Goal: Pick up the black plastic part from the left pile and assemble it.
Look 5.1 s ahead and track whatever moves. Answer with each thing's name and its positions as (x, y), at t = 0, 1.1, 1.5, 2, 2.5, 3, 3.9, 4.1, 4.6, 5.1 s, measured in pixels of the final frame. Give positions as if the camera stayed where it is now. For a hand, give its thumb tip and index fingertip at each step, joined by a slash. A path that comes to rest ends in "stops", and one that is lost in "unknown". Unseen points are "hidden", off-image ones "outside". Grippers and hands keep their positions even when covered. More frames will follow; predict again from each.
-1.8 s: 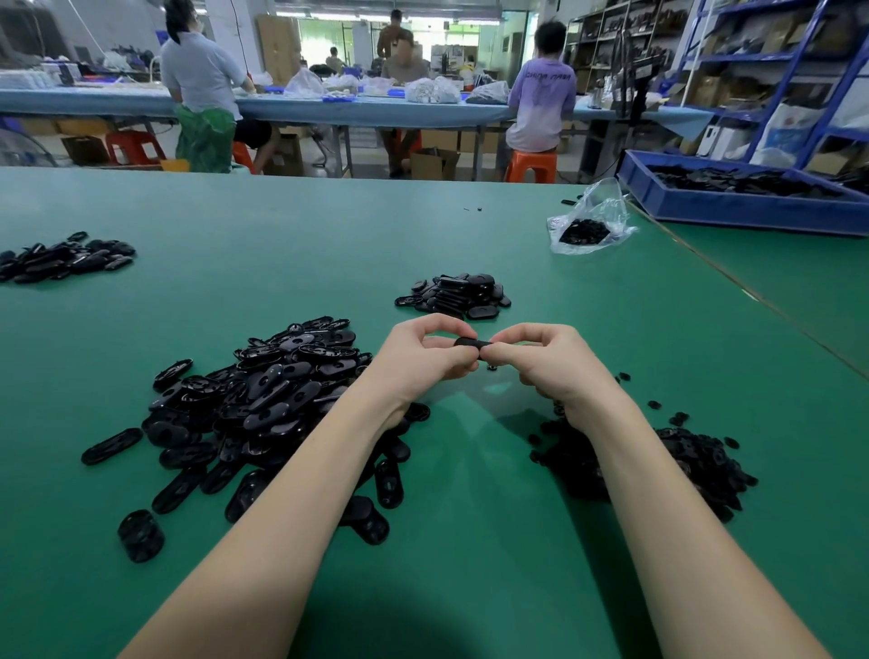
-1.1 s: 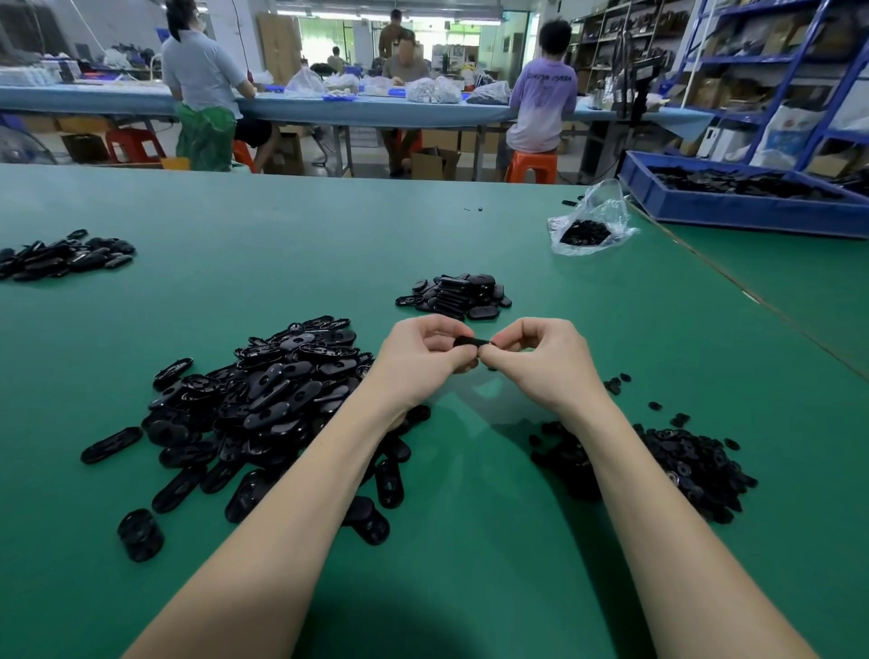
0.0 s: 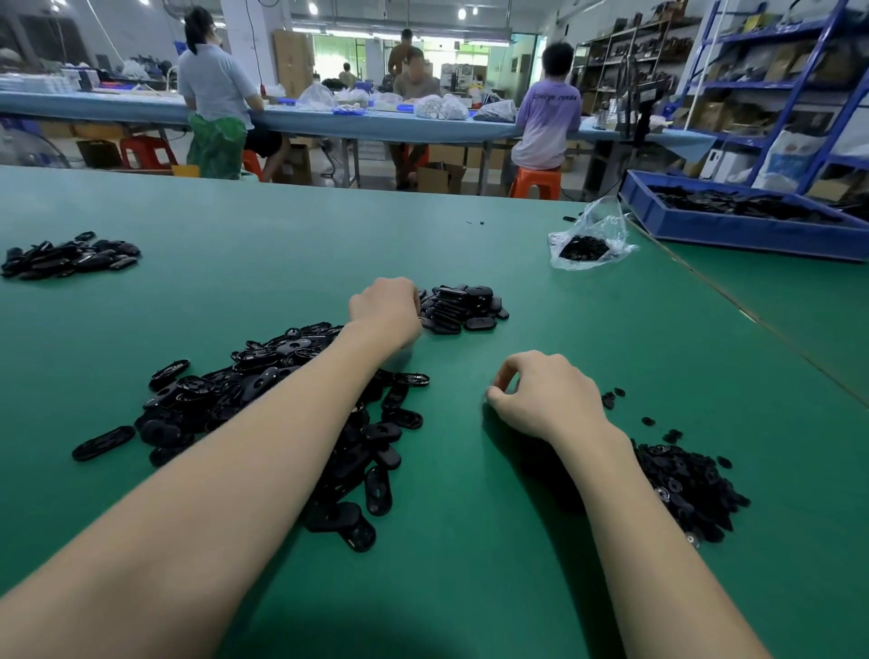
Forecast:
black oval plastic part: hidden (413, 379) (471, 377) (470, 374) (472, 368) (477, 365) stops
small black plastic button: hidden hidden hidden hidden (496, 357) (498, 356) (493, 437) (493, 439) (489, 367) hidden
left hand: (406, 314)/(417, 308) (402, 372)/(411, 375) (475, 368)/(476, 360) (463, 376)/(472, 362) (468, 374)/(472, 361) (469, 378)/(479, 359) (464, 362)/(470, 356) (467, 366)/(474, 359) (467, 366)/(474, 360) (469, 377)/(480, 357)
right hand: (493, 385)/(497, 386) (469, 390)/(473, 396) (513, 379)/(511, 389) (506, 437)/(509, 425) (499, 358)/(494, 360) (501, 360)/(489, 350) (504, 406)/(501, 405) (491, 441)/(488, 427) (490, 371)/(492, 370) (496, 362)/(495, 361)

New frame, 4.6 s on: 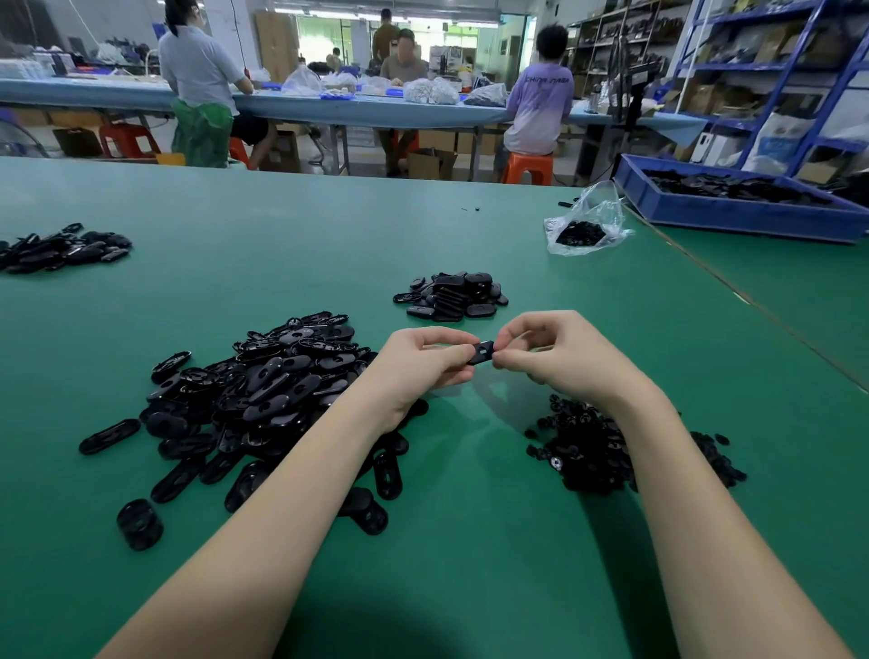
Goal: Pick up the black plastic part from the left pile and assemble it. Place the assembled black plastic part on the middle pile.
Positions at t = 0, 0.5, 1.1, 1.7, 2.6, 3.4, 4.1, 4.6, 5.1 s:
left hand: (471, 352)/(477, 346) (473, 363)/(483, 343) (478, 363)/(489, 343) (481, 360)/(486, 348) (477, 364)/(481, 350) (493, 298)/(490, 283) (446, 296)/(450, 286) (409, 338)/(420, 339) (364, 338)/(329, 318)
right hand: (494, 357)/(496, 355) (499, 347)/(499, 346) (493, 348)/(495, 346) (482, 350)/(493, 356) (484, 357)/(498, 359) (515, 336)/(523, 338) (501, 351)/(507, 356) (444, 378)/(447, 381) (427, 385)/(429, 388)

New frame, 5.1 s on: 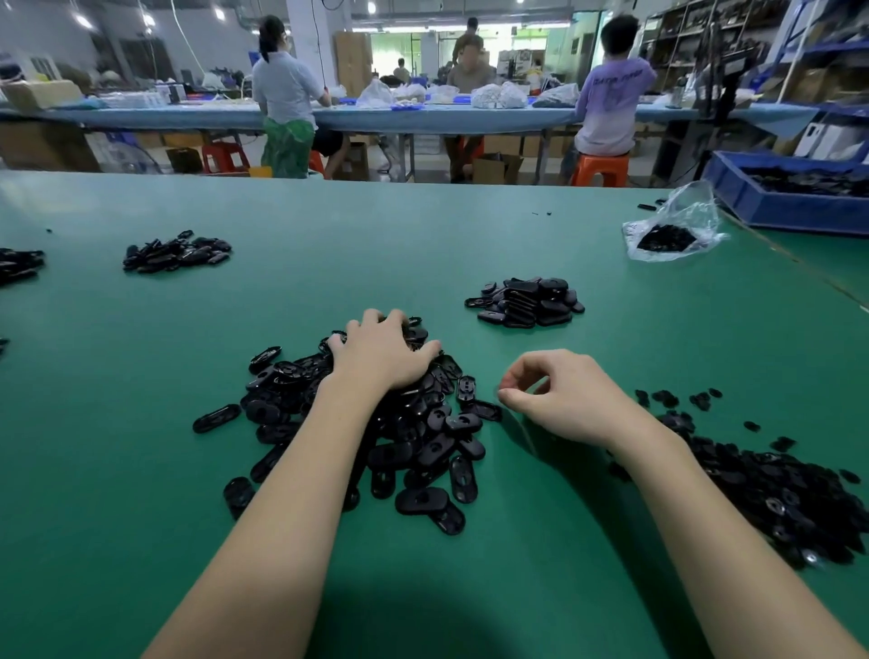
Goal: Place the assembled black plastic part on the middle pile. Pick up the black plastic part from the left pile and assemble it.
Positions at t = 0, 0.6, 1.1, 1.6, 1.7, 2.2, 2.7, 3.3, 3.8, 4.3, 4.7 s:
black oval plastic part: hidden hidden (447, 343) (463, 350) (464, 350) (542, 350) (562, 363) (557, 356) stops
small black plastic button: hidden hidden hidden hidden hidden hidden (610, 449) (583, 367) (571, 347) hidden hidden
left hand: (438, 341)/(404, 320) (465, 335)/(438, 329) (447, 340)/(454, 331) (470, 346)/(472, 345) (467, 342)/(473, 345) (533, 341)/(543, 331) (560, 367)/(562, 356) (543, 366)/(551, 353) (540, 366)/(552, 351) (542, 364)/(554, 351) (538, 358)/(552, 350)
right hand: (501, 391)/(502, 394) (499, 392)/(501, 395) (501, 392)/(503, 395) (502, 393)/(504, 396) (501, 392)/(505, 397) (555, 366)/(552, 374) (605, 450)/(595, 434) (582, 365)/(584, 367) (574, 349)/(571, 343) (563, 349)/(571, 353) (554, 345)/(569, 344)

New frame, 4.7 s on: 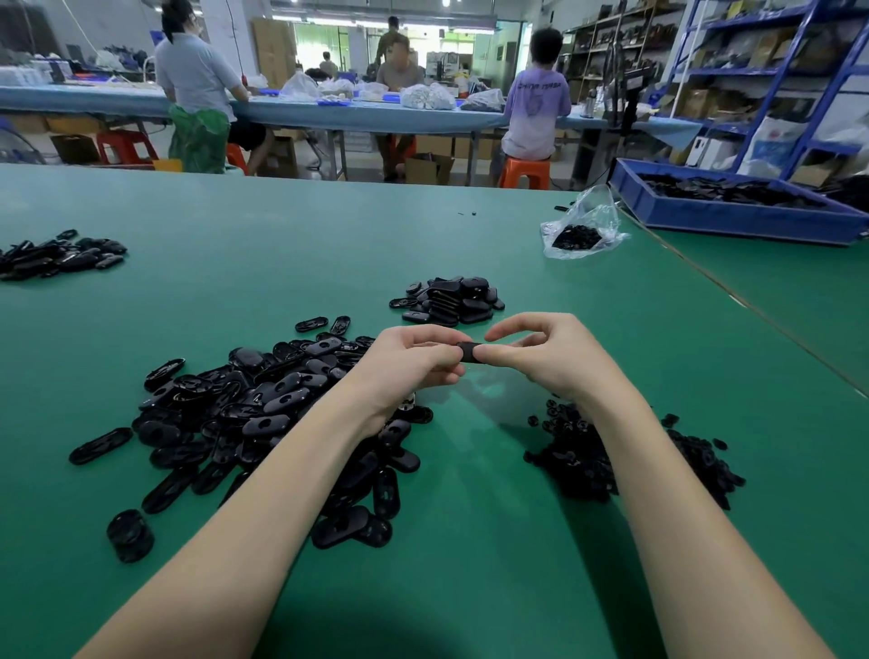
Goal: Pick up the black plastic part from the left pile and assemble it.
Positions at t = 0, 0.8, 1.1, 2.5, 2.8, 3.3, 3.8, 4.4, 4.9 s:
black oval plastic part: (339, 326) (339, 326) (339, 326) hidden hidden (378, 289) (488, 347) (480, 352) (477, 343)
small black plastic button: hidden hidden hidden hidden hidden hidden hidden (509, 387) (487, 346)
left hand: (457, 356)/(470, 348) (464, 374)/(465, 366) (466, 369)/(463, 359) (348, 304)/(357, 297) (347, 326)/(345, 321) (364, 283)/(365, 287) (470, 353)/(473, 357) (463, 346)/(468, 354) (470, 353)/(480, 318)
right hand: (470, 344)/(485, 342) (468, 368)/(481, 372) (463, 368)/(484, 370) (478, 360)/(479, 367) (461, 373)/(464, 378) (471, 368)/(474, 374) (523, 396)/(526, 399) (510, 382)/(508, 387) (486, 355)/(486, 350)

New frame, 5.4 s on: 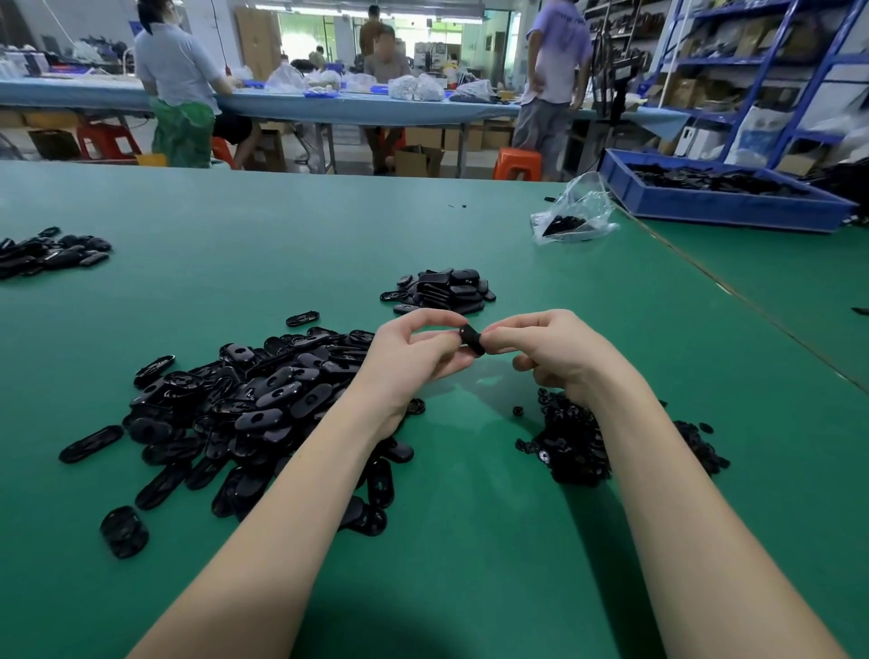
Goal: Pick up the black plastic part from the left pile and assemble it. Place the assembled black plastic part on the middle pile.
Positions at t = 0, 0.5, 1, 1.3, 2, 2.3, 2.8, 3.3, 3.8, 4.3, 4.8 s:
left hand: (459, 342)/(464, 328) (462, 330)/(468, 326) (461, 332)/(468, 327) (458, 328)/(467, 316) (465, 360)/(460, 342) (465, 365)/(460, 349) (469, 359)/(466, 346) (462, 267)/(460, 263) (448, 291)/(441, 285) (312, 313)/(321, 307) (299, 317)/(315, 316)
right hand: (480, 340)/(477, 338) (478, 341)/(484, 349) (475, 336)/(488, 341) (471, 325)/(476, 329) (472, 348)/(479, 350) (472, 355)/(484, 356) (478, 339)/(483, 339) (497, 340)/(499, 346) (486, 348)/(488, 356) (424, 374)/(427, 383) (406, 382)/(411, 391)

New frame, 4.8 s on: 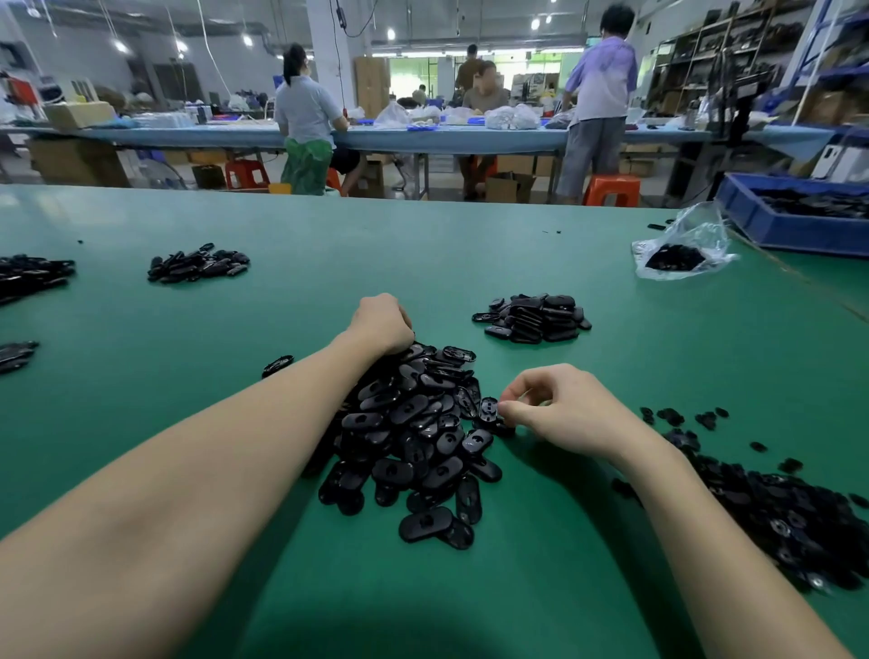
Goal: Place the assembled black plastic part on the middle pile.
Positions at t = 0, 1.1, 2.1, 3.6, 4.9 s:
black oval plastic part: hidden (578, 359) (561, 369) (563, 367) (555, 367)
left hand: (398, 331)/(412, 331) (572, 354)/(586, 355) (542, 383)/(552, 362) (557, 380)/(560, 366) (555, 378)/(550, 366)
right hand: (498, 403)/(502, 412) (593, 354)/(590, 357) (583, 376)/(583, 375) (563, 371)/(574, 373) (559, 371)/(572, 373)

